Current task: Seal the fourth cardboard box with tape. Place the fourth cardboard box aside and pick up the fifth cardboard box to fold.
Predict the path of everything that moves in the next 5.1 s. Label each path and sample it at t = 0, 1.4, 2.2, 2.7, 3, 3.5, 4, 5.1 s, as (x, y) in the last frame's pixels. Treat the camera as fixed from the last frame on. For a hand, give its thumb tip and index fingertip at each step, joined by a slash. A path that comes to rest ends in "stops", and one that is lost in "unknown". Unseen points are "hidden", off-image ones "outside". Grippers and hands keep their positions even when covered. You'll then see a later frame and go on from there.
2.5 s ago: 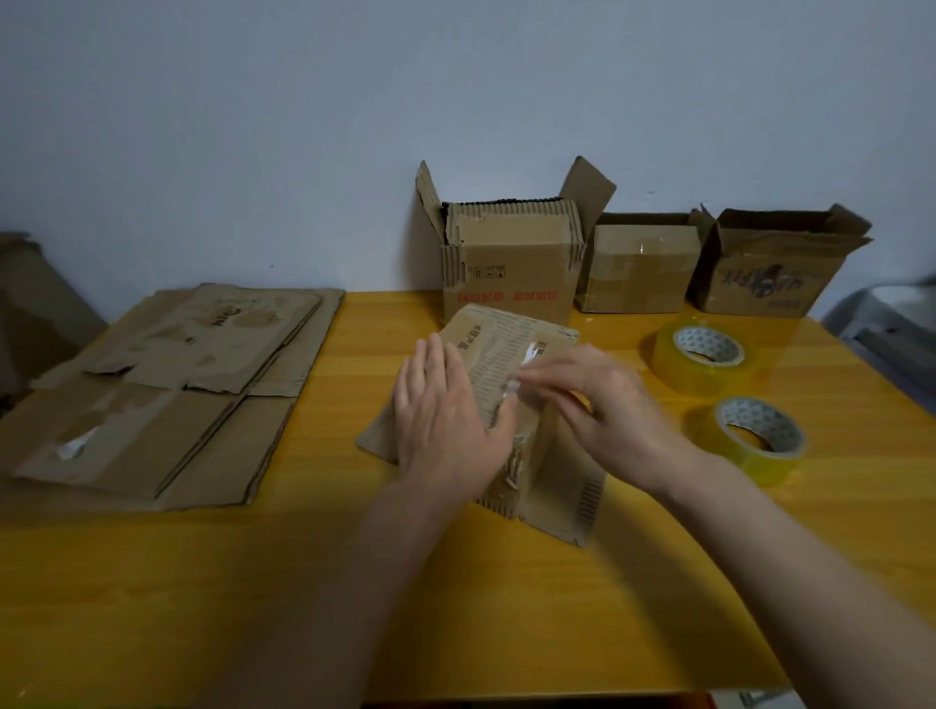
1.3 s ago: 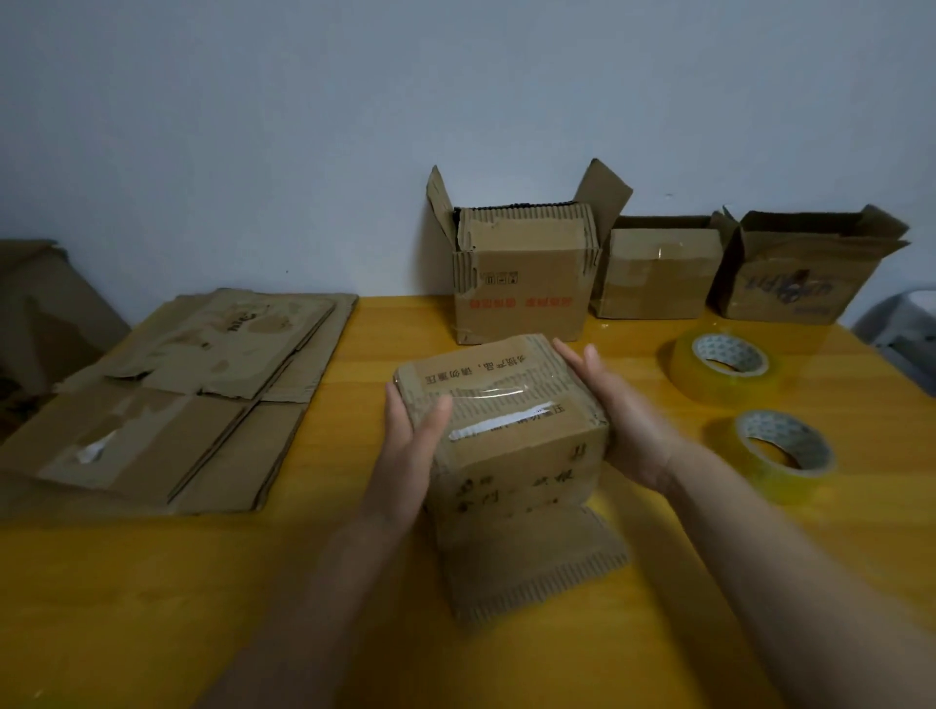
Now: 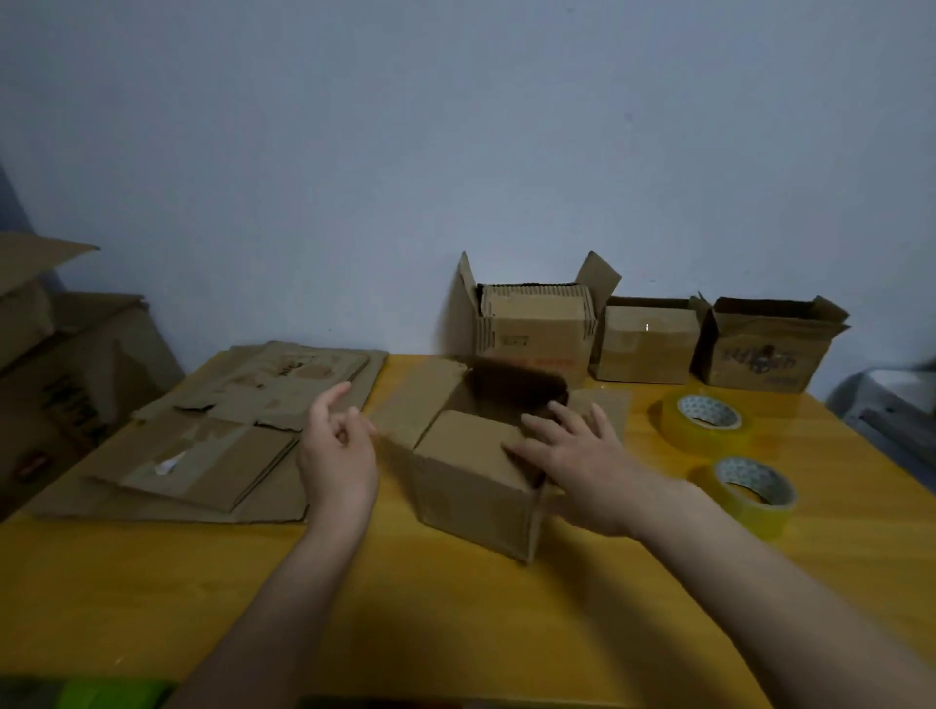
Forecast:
small cardboard box: (490, 460) (429, 341) (423, 348) stops
cardboard box marked 3 and 4: (234, 424) (234, 424) (226, 425) (259, 444) (345, 452) (536, 459) (584, 478) (533, 491)
left hand: (348, 405)/(343, 380) (404, 360)/(384, 309) (230, 502)/(207, 464) (305, 478)/(291, 480) (360, 432)/(334, 398) (559, 316)/(504, 335) (535, 403)/(538, 378) (428, 466)/(423, 439)
right hand: (528, 487)/(498, 433) (459, 351)/(463, 301) (242, 457)/(252, 463) (283, 428)/(273, 435) (365, 449)/(344, 425) (552, 433)/(511, 395) (622, 404)/(606, 409) (647, 415)/(636, 401)

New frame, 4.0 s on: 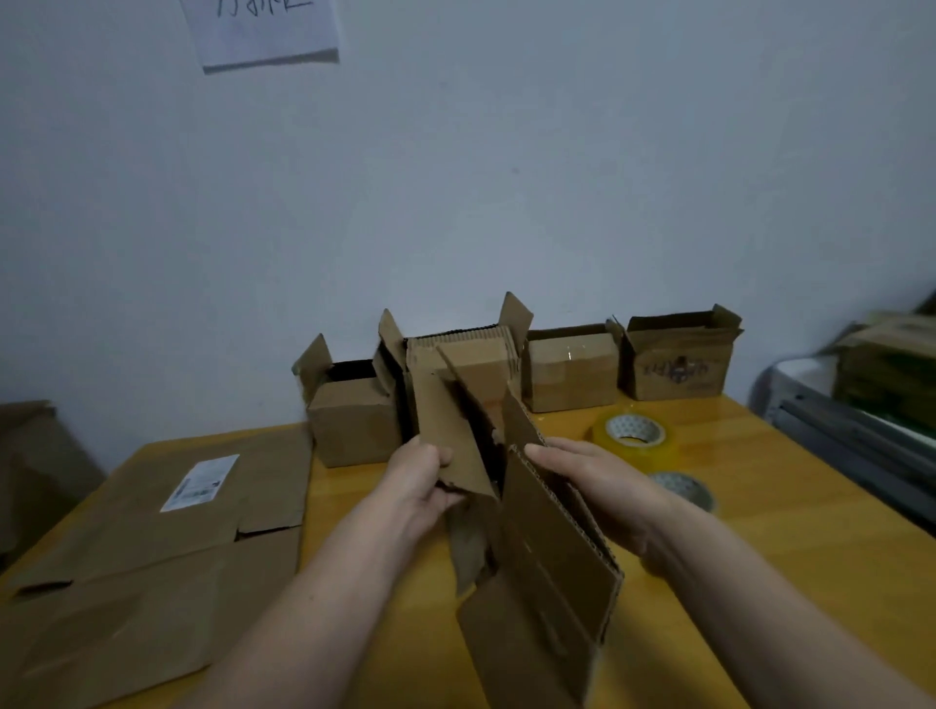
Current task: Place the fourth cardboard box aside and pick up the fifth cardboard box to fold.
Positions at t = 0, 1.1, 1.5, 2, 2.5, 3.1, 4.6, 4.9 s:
cardboard box marked 3 and 4: (512, 526) (468, 547) (482, 557) (486, 546) (486, 561) (491, 572) (487, 594) (473, 596)
left hand: (450, 459)/(453, 432) (349, 545)/(347, 514) (366, 570)/(356, 510) (435, 588)/(441, 543) (418, 584)/(431, 517) (470, 621)/(450, 534) (475, 682)/(502, 565) (514, 676)/(498, 536)
right hand: (517, 453)/(507, 460) (558, 453)/(551, 439) (577, 467)/(572, 458) (546, 497)/(539, 490) (519, 595)/(513, 513) (491, 536)/(492, 465) (520, 573)/(485, 531) (541, 511)/(534, 496)

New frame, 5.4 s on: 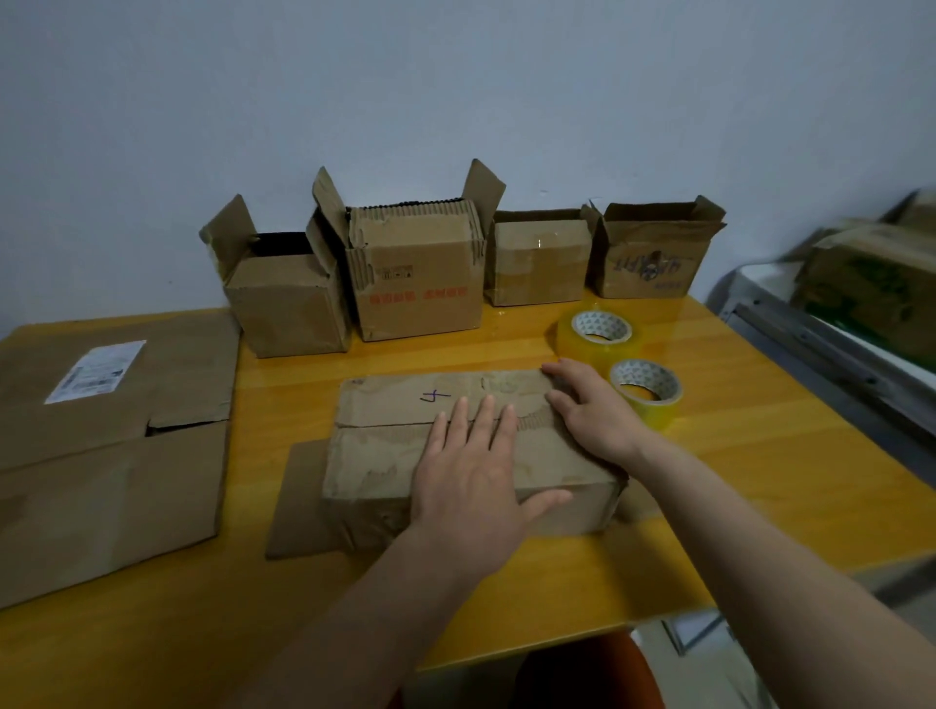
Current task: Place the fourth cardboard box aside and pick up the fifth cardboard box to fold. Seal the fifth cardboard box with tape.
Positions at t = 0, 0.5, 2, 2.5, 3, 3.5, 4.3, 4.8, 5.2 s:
cardboard box marked 3 and 4: (468, 456) (452, 446) (447, 444) (447, 444) (447, 444) (447, 444) (459, 438) stops
yellow tape roll: (642, 393) (647, 390) (429, 366) (413, 352) (399, 355) (362, 369) (380, 369) (433, 366) (474, 364)
left hand: (574, 481)/(513, 389) (551, 471)/(500, 380) (380, 364)/(383, 371) (359, 368)/(363, 378) (306, 381)/(313, 388) (277, 397)/(295, 412) (333, 398)/(323, 355) (418, 476)/(350, 358) (450, 473)/(387, 344)
right hand: (548, 388)/(541, 362) (633, 411)/(635, 390) (439, 407)/(464, 309) (448, 357)/(444, 340) (443, 345)/(432, 333) (400, 345)/(396, 353) (410, 369)/(408, 358) (464, 352)/(455, 327) (493, 352)/(498, 361)

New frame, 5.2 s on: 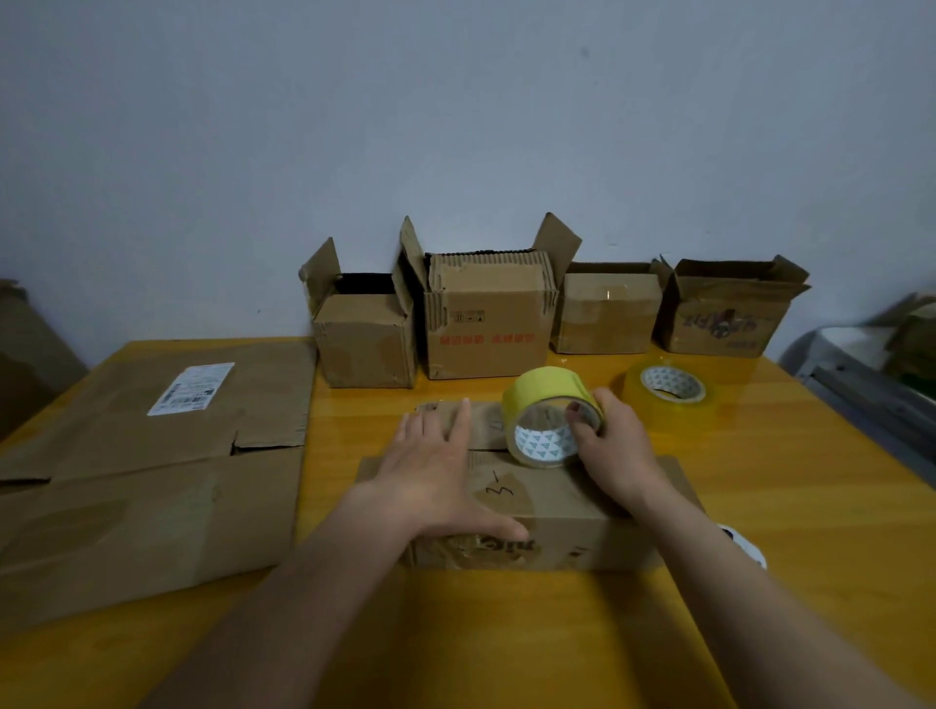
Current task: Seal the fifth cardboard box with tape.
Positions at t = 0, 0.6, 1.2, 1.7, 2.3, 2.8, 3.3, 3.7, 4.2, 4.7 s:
cardboard box marked 3 and 4: (534, 485) (542, 484) (546, 480) (541, 482) (532, 474) (557, 468) (567, 474) stops
yellow tape roll: (551, 417) (553, 414) (690, 425) (692, 469) (688, 555) (614, 589) (627, 655) (612, 629) stops
small white box cutter: (744, 547) (744, 547) (744, 547) (744, 547) (744, 547) (744, 547) (744, 547) (738, 538) (729, 526) (627, 498)
left hand: (524, 527)/(465, 389) (536, 519)/(464, 393) (540, 523)/(470, 395) (525, 527)/(477, 405) (614, 564)/(633, 468) (583, 508)/(594, 468) (602, 522)/(597, 468) (609, 554)/(599, 457) (606, 553)/(573, 436) (532, 554)/(507, 519)
right hand: (569, 405)/(574, 415) (565, 411)/(565, 398) (731, 420)/(690, 386) (713, 469)/(674, 435) (694, 513)/(672, 502) (624, 597)/(618, 608) (625, 624)/(672, 669) (675, 553)/(669, 571) (732, 529)/(725, 518) (609, 496)/(615, 496)

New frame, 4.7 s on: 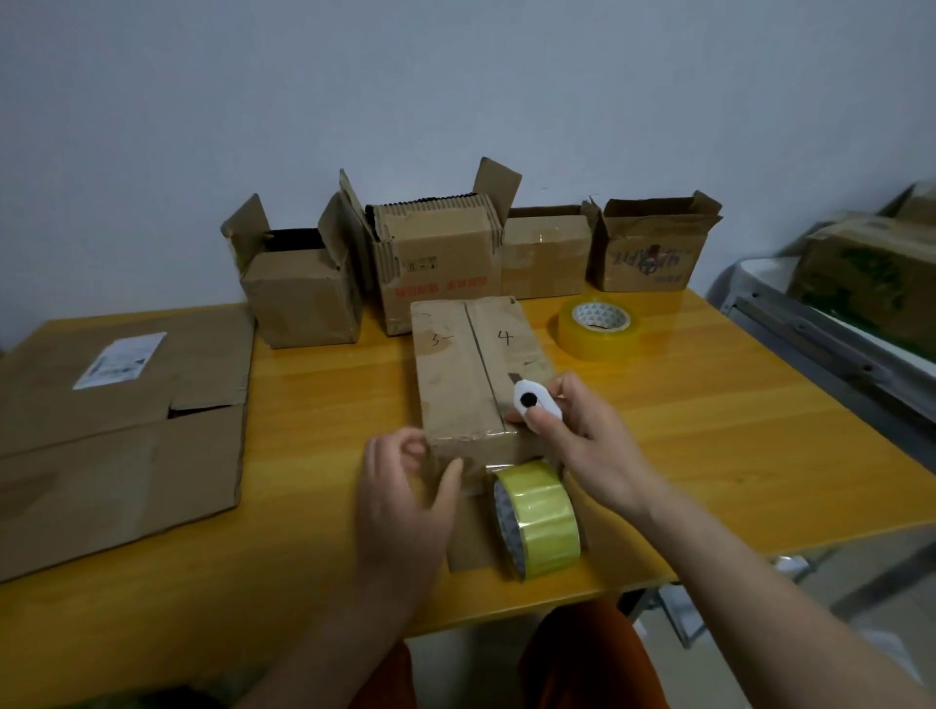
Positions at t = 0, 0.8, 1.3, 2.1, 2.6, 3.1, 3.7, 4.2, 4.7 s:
yellow tape roll: (535, 520) (546, 562) (534, 560) (531, 547) (528, 550) (525, 559) (475, 557) (492, 537) (471, 521)
small white box cutter: (535, 401) (528, 409) (528, 411) (531, 463) (631, 460) (622, 457) (605, 453) stops
left hand: (462, 467)/(435, 437) (538, 553)/(534, 530) (521, 527)/(484, 454) (508, 514)/(521, 484) (510, 514)/(523, 491) (505, 516)/(517, 497) (456, 511)/(471, 482) (436, 479)/(443, 463) (425, 462)/(421, 461)
right hand: (525, 405)/(531, 405) (520, 416)/(534, 415) (521, 415)/(533, 410) (531, 475)/(522, 459) (630, 464)/(643, 456) (489, 447)/(475, 375) (473, 420)/(463, 403) (480, 440)/(475, 459) (469, 428)/(450, 447)

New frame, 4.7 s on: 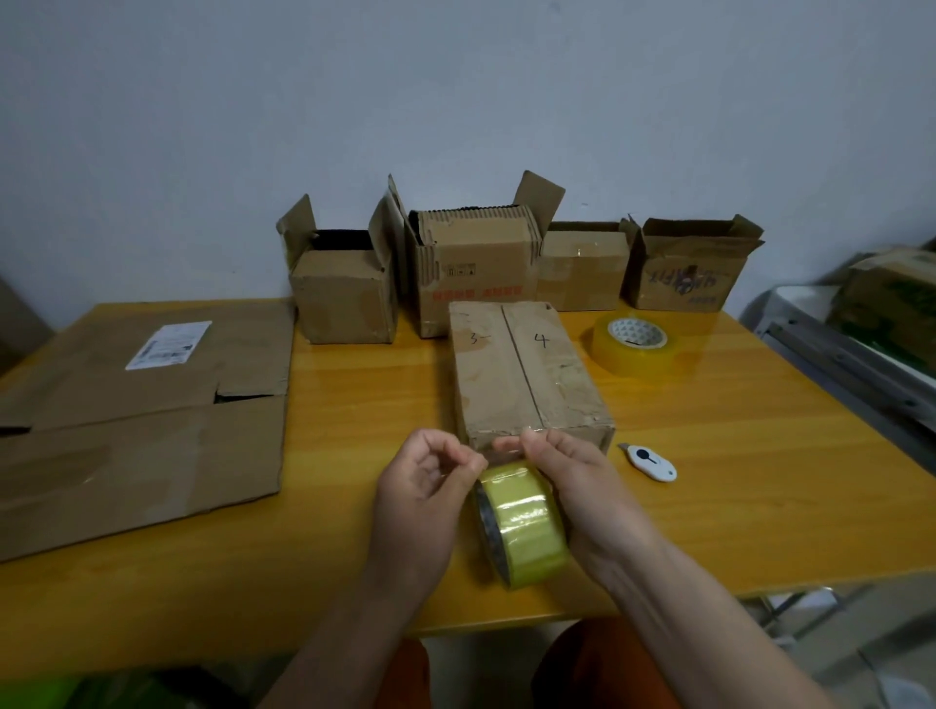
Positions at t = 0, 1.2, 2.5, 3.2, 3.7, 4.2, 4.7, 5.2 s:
cardboard box marked 3 and 4: (526, 395) (526, 395) (520, 431) (521, 423) (523, 426) (526, 421) stops
yellow tape roll: (519, 523) (438, 510) (408, 374) (408, 371) (409, 370) (406, 376) (413, 379) (418, 375)
left hand: (474, 462)/(473, 460) (416, 445)/(419, 443) (493, 381)/(456, 355) (496, 381)/(444, 343) (492, 376)/(445, 346) (485, 364)/(438, 346) (477, 365)/(444, 353) (467, 366)/(454, 341)
right hand: (518, 431)/(497, 449) (522, 428)/(509, 400) (491, 383)/(490, 343) (455, 309)/(483, 330) (463, 289)/(490, 317) (489, 369)/(506, 335) (535, 489)/(507, 421) (522, 442)/(509, 397)

